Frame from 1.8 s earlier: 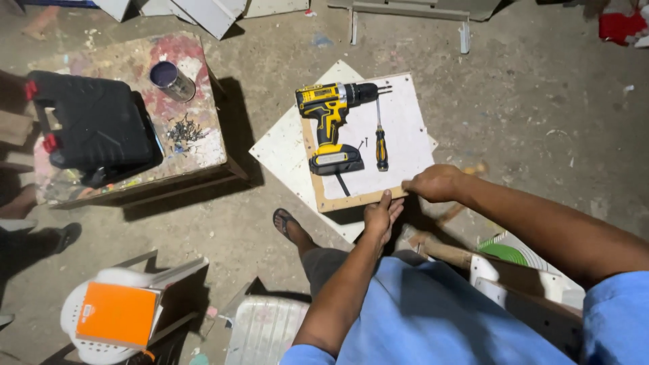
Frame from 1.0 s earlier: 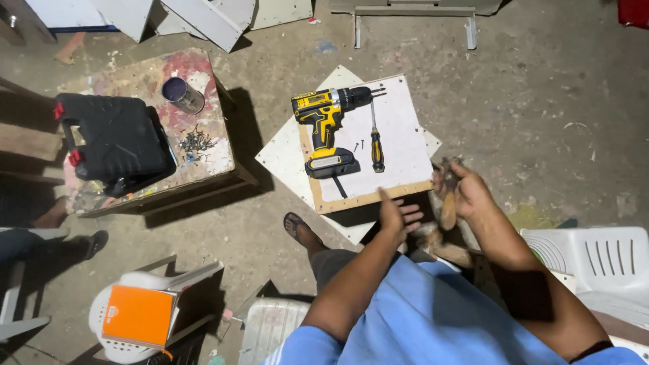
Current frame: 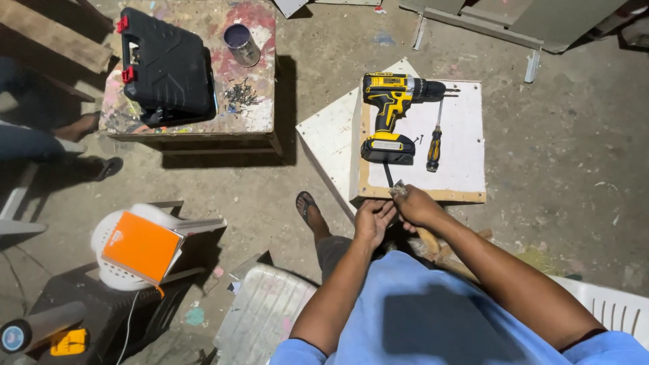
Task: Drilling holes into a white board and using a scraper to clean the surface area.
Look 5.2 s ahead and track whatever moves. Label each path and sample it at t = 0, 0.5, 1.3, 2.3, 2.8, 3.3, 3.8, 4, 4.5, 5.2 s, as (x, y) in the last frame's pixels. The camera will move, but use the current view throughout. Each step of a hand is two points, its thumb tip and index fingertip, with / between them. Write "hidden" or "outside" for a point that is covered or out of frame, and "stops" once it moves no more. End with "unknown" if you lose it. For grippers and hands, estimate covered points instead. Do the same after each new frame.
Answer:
wooden-handled scraper: (417, 220) (410, 215) (415, 207) (417, 177) (445, 213) (441, 225) (416, 223) (405, 225) (382, 227) (392, 227)
left hand: (382, 201)/(380, 194) (368, 186)/(373, 193) (368, 186)/(375, 191) (370, 185)/(376, 192) (369, 199)/(371, 207) (362, 184)/(364, 181) (369, 179)/(367, 180) (374, 182)/(344, 159) (376, 176)/(351, 158) (375, 175)/(353, 159)
right hand: (395, 196)/(399, 200) (389, 193)/(391, 197) (391, 194)/(392, 200) (388, 192)/(391, 189) (436, 178)/(439, 189) (427, 191)/(426, 198) (397, 200)/(399, 201) (388, 199)/(392, 202) (385, 199)/(381, 204) (388, 198)/(383, 205)

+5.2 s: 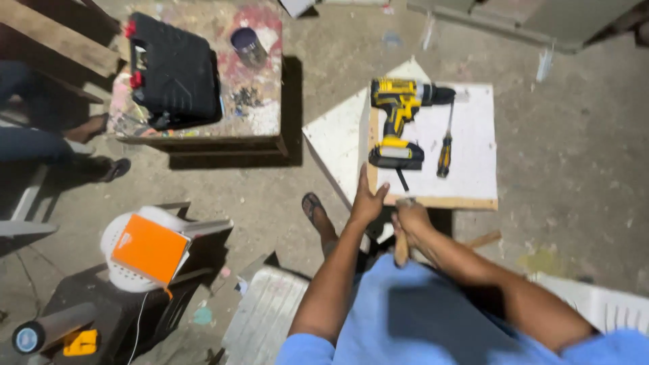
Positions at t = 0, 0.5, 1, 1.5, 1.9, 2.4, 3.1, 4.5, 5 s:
yellow and black cordless drill: (398, 114) (398, 114) (398, 114) (398, 114) (398, 114) (398, 114) (409, 110) (450, 298) (454, 284)
wooden-handled scraper: (403, 232) (427, 178) (408, 220) (487, 199) (462, 160) (473, 170) stops
small black screw: hidden hidden hidden hidden hidden hidden hidden (355, 224) (374, 214)
left hand: (387, 181)/(364, 163) (382, 181)/(362, 162) (382, 181)/(362, 162) (362, 182)/(348, 171) (338, 185)/(331, 179) (364, 114)/(366, 114) (355, 119)/(357, 113) (359, 215)/(359, 211) (374, 210)/(375, 202)
right hand: (399, 203)/(394, 210) (407, 195)/(403, 193) (395, 199)/(399, 197) (479, 179)/(476, 179) (445, 156)/(449, 144) (425, 129)/(423, 129) (387, 127)/(419, 112) (430, 310)/(434, 266) (444, 300)/(446, 255)

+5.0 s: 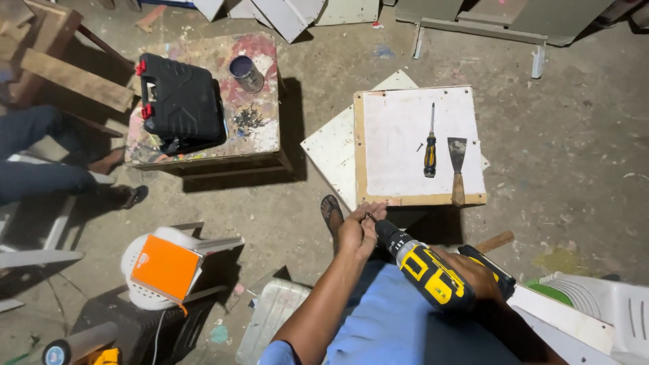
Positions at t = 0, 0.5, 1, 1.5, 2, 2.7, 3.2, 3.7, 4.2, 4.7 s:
yellow and black cordless drill: (441, 274) (442, 272) (447, 261) (438, 223) (432, 193) (426, 190) (421, 182) (605, 188) (646, 254) (603, 254)
small black screw: (369, 216) (376, 221) (390, 205) (386, 200) hidden hidden hidden hidden hidden hidden
left hand: (365, 210)/(367, 203) (374, 215)/(377, 213) (393, 208)/(399, 203) (372, 200)/(380, 205) (416, 168)/(425, 170) (410, 164)/(419, 167) (356, 157)/(367, 146) (374, 186)/(357, 170) (414, 159)/(414, 154) (412, 169)/(415, 153)
right hand: (434, 290)/(434, 247) (427, 282)/(426, 253) (446, 264)/(438, 243) (436, 246)/(441, 229) (413, 207)/(428, 204) (419, 199)/(429, 203) (422, 199)/(425, 190) (566, 194)/(579, 161) (598, 248)/(612, 216) (573, 261)/(572, 256)

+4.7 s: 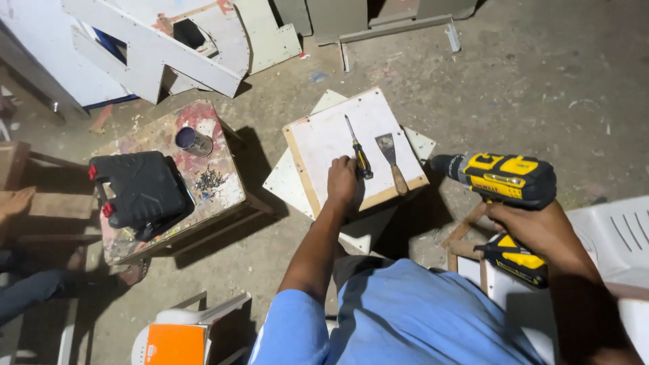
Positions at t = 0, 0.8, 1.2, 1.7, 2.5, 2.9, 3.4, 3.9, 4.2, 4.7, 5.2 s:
yellow and black cordless drill: (507, 198) (519, 205) (540, 213) (546, 229) (522, 233) (498, 234) (467, 237) (482, 238) (483, 236) (487, 234) (469, 234)
wooden-handled scraper: (392, 164) (363, 150) (363, 160) stops
small black screw: hidden hidden hidden hidden hidden hidden (389, 211) (397, 212) (401, 212) (404, 211) (399, 204)
left hand: (358, 176)/(356, 161) (369, 174)/(373, 175) (405, 217)/(403, 216) (389, 180)/(388, 178) (392, 187)/(391, 185) (397, 208)/(399, 209) (388, 220)/(387, 212) (393, 215)/(394, 207) (397, 211)/(394, 204) (400, 209)/(398, 202) (404, 208)/(400, 205)
right hand: (489, 212)/(487, 208) (494, 208)/(494, 203) (508, 218)/(511, 214) (513, 238)/(523, 247) (496, 242)/(496, 236) (478, 239)/(470, 213) (451, 250)/(443, 228) (461, 254)/(453, 231) (463, 251)/(455, 231) (468, 252)/(459, 230) (442, 247)/(448, 228)

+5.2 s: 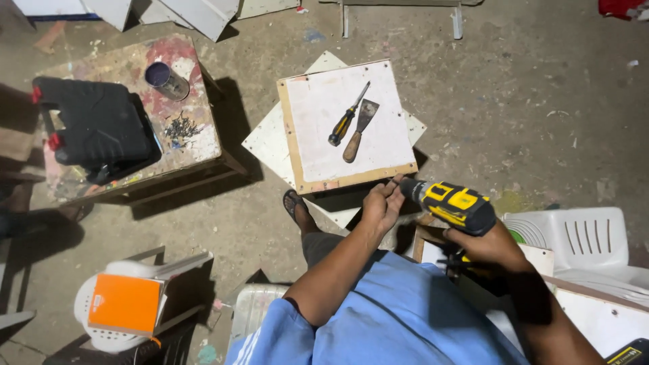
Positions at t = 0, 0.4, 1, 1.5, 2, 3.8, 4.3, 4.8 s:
yellow and black cordless drill: (460, 218) (449, 201) (447, 169) (427, 162) (423, 154) (466, 147) (499, 173) (531, 197)
left hand: (393, 184)/(388, 181) (393, 180)/(387, 175) (361, 156)/(362, 173) (364, 160)/(364, 175) (364, 153)/(362, 172) (364, 163)/(370, 167) (349, 177)/(352, 181) (316, 176)/(321, 179)
right hand: (432, 227)/(439, 209) (428, 215)/(435, 202) (432, 185)/(442, 190) (422, 177)/(439, 185) (422, 167)/(437, 175) (466, 175)/(442, 132) unknown

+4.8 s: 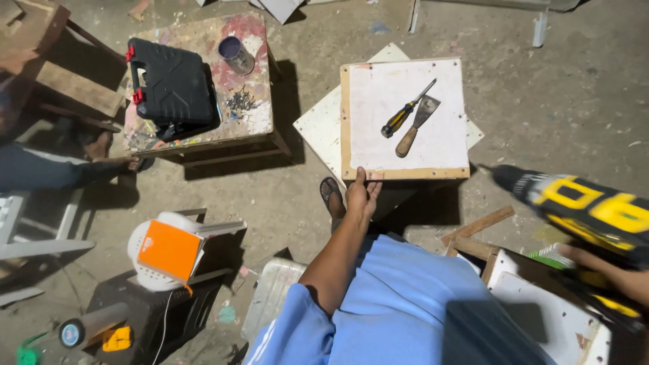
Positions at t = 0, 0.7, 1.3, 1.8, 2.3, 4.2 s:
yellow and black cordless drill: (593, 225) (425, 172) (417, 166) (398, 166) (390, 160) (581, 121)
right hand: (565, 249)/(580, 220) (417, 191)/(423, 193) (415, 187)/(419, 185) (394, 189)/(410, 173) (398, 179)/(410, 177) (558, 142)/(567, 128)

